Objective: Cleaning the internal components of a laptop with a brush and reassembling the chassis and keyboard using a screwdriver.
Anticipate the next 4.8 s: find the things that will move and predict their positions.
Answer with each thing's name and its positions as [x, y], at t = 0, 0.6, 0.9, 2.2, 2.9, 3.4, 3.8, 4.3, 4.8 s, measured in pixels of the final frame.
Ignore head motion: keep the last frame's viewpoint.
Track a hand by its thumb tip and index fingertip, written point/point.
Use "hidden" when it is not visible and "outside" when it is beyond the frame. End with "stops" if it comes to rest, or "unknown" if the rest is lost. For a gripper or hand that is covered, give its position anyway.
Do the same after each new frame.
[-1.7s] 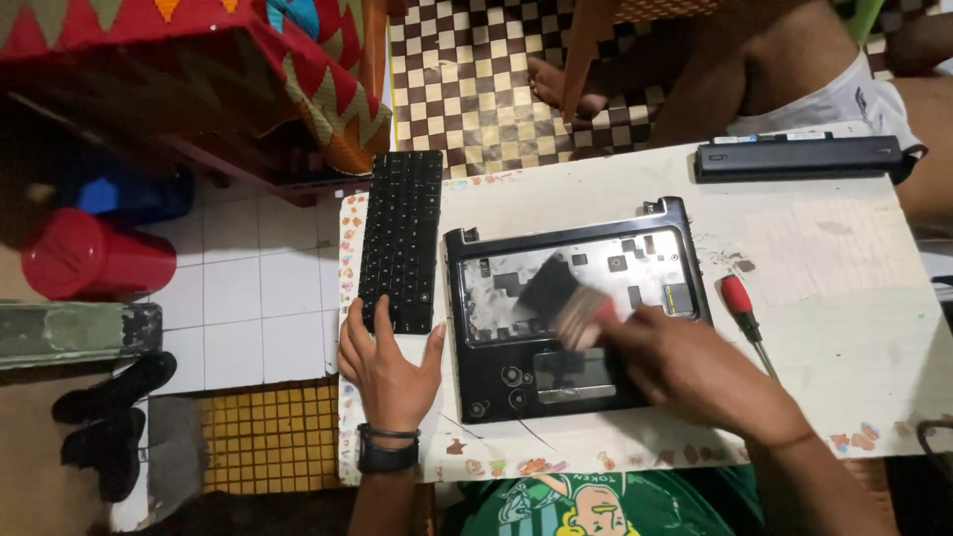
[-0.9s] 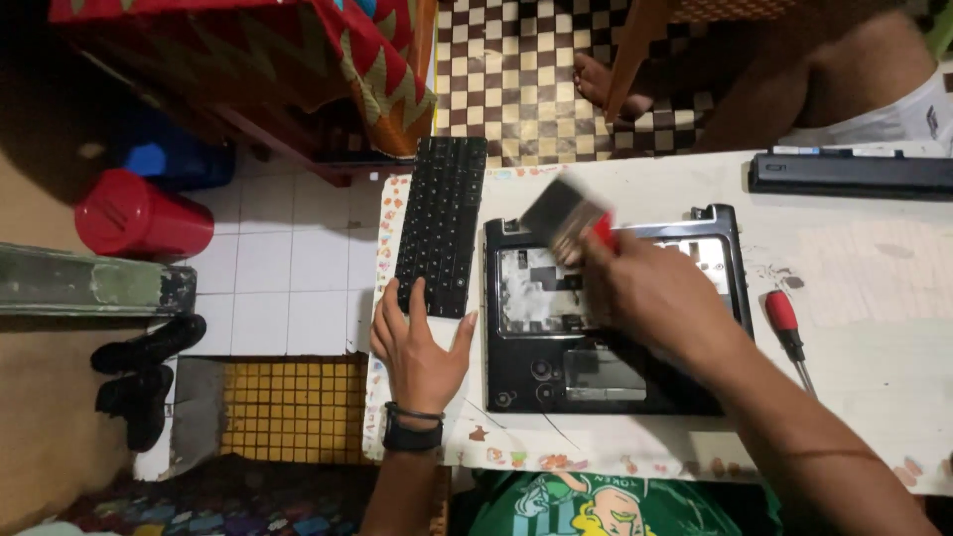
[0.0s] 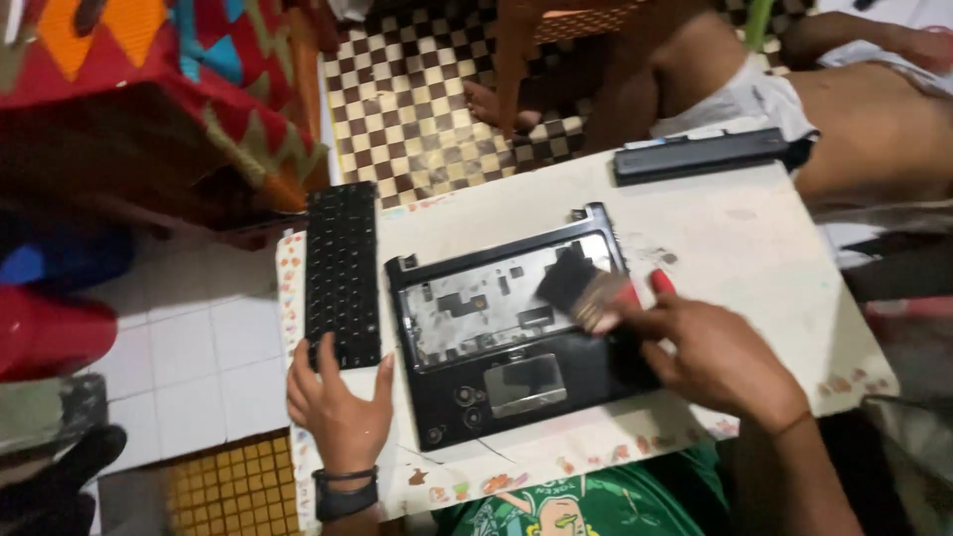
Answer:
red-handled paintbrush: [612, 304] [632, 338] [622, 322] [598, 262] [618, 344] [652, 312] [623, 315] [590, 333] [615, 281]
left hand: [388, 360]/[332, 338] [381, 357]/[311, 340] [404, 341]/[353, 303] [449, 348]/[456, 324] [368, 317]/[289, 300] [373, 332]/[304, 313] [380, 331]/[333, 292] stops
right hand: [647, 351]/[613, 308] [692, 358]/[655, 331] [670, 348]/[630, 318] [625, 307]/[609, 263] [661, 371]/[627, 342] [694, 358]/[664, 320] [675, 344]/[635, 308] [643, 363]/[600, 326] [653, 325]/[626, 295]

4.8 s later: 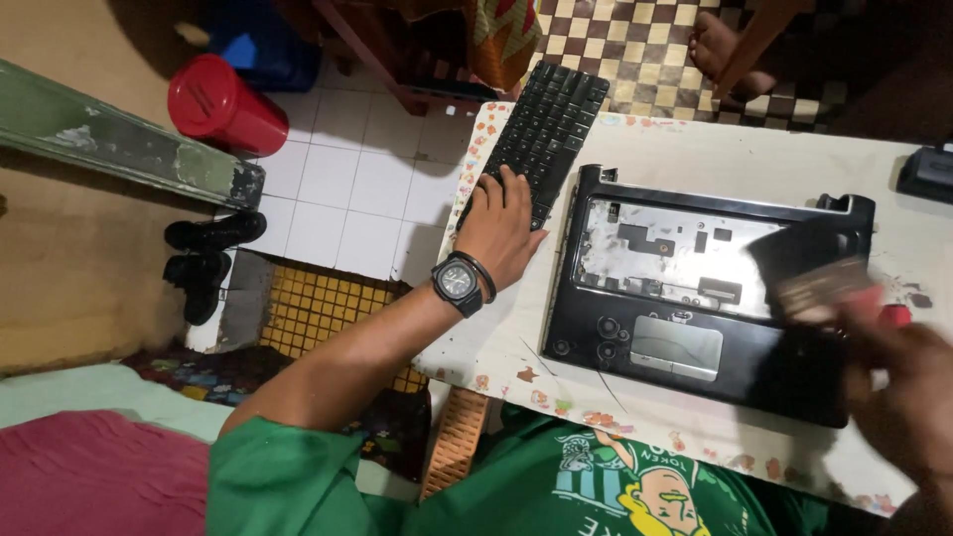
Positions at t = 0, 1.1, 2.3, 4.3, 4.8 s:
red-handled paintbrush: [831, 295] [746, 195] outside hidden hidden
black laptop keyboard: [539, 147] [551, 146] [561, 160] [792, 177] [798, 207]
left hand: [545, 233]/[521, 176] [548, 230]/[525, 180] [558, 240]/[509, 170] [644, 211]/[693, 186] [654, 208]/[732, 207]
right hand: [853, 360]/[837, 314] [708, 260]/[716, 252] [939, 397]/[904, 355] unknown

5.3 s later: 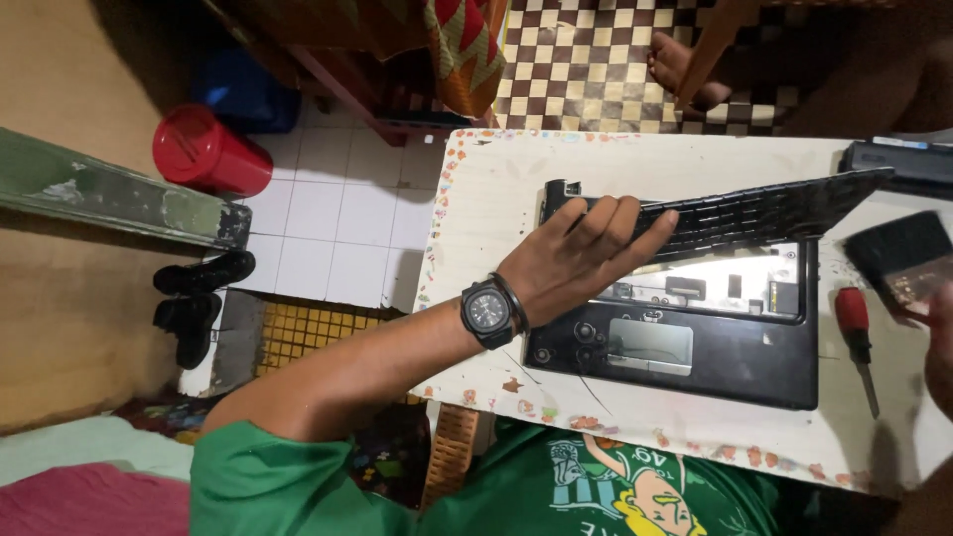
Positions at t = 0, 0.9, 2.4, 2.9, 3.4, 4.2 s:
red-handled paintbrush: [920, 286] outside stops
black laptop keyboard: [722, 219] [703, 239] [693, 259] stops
left hand: [602, 221]/[667, 217] [580, 238]/[650, 217] [592, 290]/[631, 214] [699, 309]/[672, 201] [683, 298]/[679, 212] [670, 299]/[690, 211]
right hand: [947, 291]/[921, 303] [850, 221]/[857, 199] [823, 249]/[828, 216] [826, 255]/[826, 224] [827, 260]/[829, 221] [707, 255]/[714, 205]

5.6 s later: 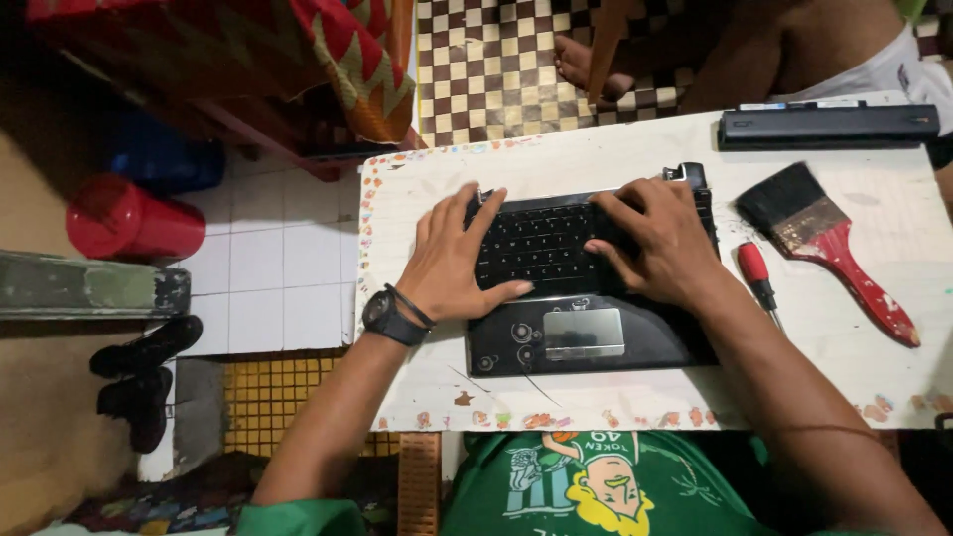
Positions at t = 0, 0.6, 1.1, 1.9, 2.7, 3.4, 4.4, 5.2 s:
left hand: [527, 292]/[502, 190] [570, 292]/[532, 202] [571, 290]/[531, 206] [572, 294]/[529, 215] [603, 293]/[585, 212] [605, 283]/[587, 203] [614, 286]/[589, 208] [567, 265]/[510, 212]
right hand: [592, 246]/[591, 199] [589, 245]/[588, 200] [590, 244]/[586, 203] [673, 231]/[672, 202] [622, 237]/[613, 208] [623, 241]/[612, 203] [618, 263]/[599, 219] [619, 262]/[597, 216]

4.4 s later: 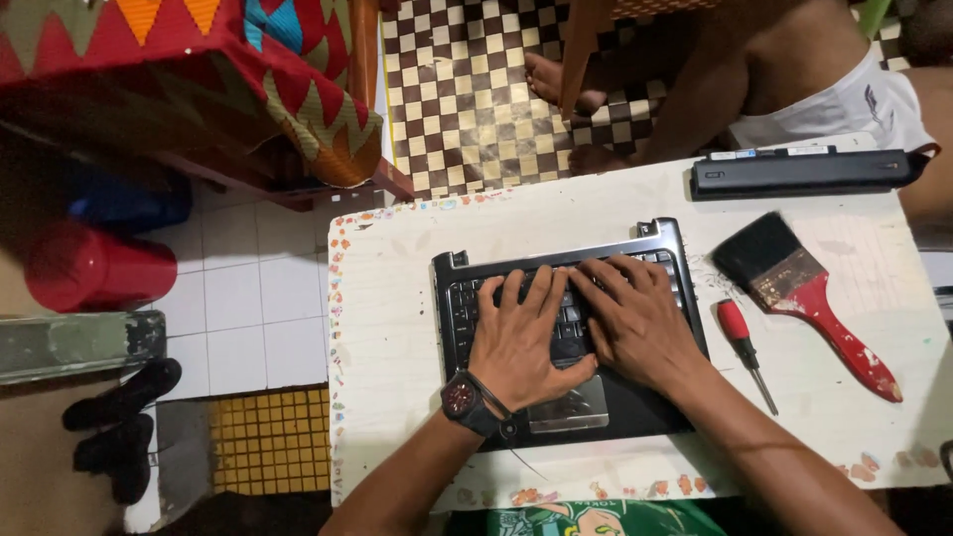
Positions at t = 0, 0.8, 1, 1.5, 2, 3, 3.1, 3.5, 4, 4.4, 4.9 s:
left hand: [593, 357]/[563, 274] [543, 339]/[481, 286] [547, 339]/[482, 286] [543, 334]/[486, 284] [542, 337]/[485, 283] [543, 340]/[521, 289] [545, 342]/[522, 287] [592, 341]/[583, 279] stops
right hand: [596, 322]/[574, 278] [598, 321]/[572, 279] [597, 321]/[571, 279] [638, 289]/[639, 262] [633, 299]/[641, 263] [635, 316]/[635, 268] [631, 320]/[635, 267] [590, 325]/[593, 273] [594, 324]/[595, 272] [644, 304]/[647, 260] [684, 298]/[696, 263]

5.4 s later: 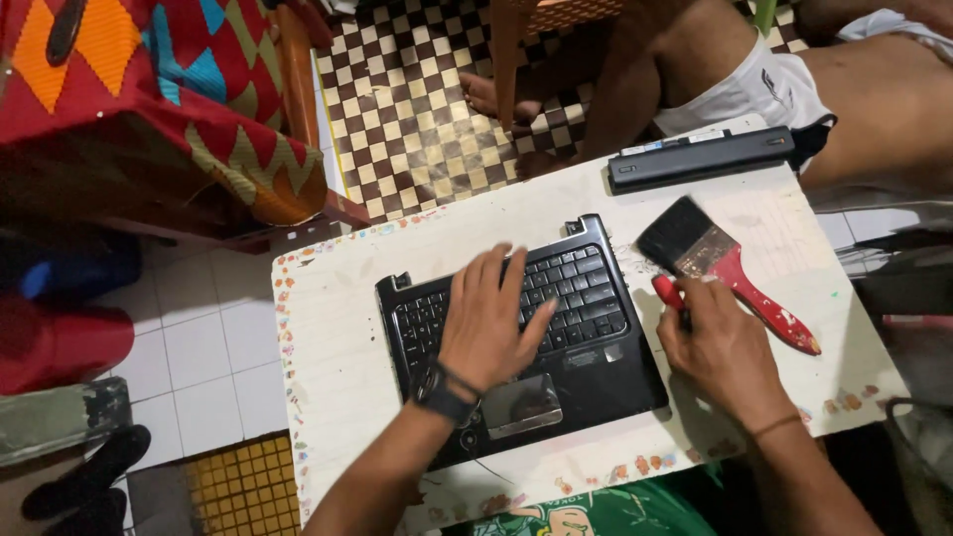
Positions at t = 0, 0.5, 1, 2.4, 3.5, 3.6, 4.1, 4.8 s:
red-handled screwdriver: [677, 307] [604, 263] [599, 261] [591, 270] [539, 271] [532, 271] [520, 274] [504, 278]
left hand: [553, 306]/[524, 251] [575, 261]/[550, 249] [572, 257]/[550, 249] [548, 257]/[543, 248] [506, 271]/[500, 260] [494, 266]/[493, 256] [481, 286]/[472, 269] [485, 279]/[471, 269]
right hand: [667, 314]/[674, 287] [618, 284]/[601, 248] [616, 296]/[592, 245] [602, 314]/[576, 258] [559, 312]/[537, 270] [553, 303]/[533, 264] [531, 315]/[509, 278] [536, 310]/[509, 269]

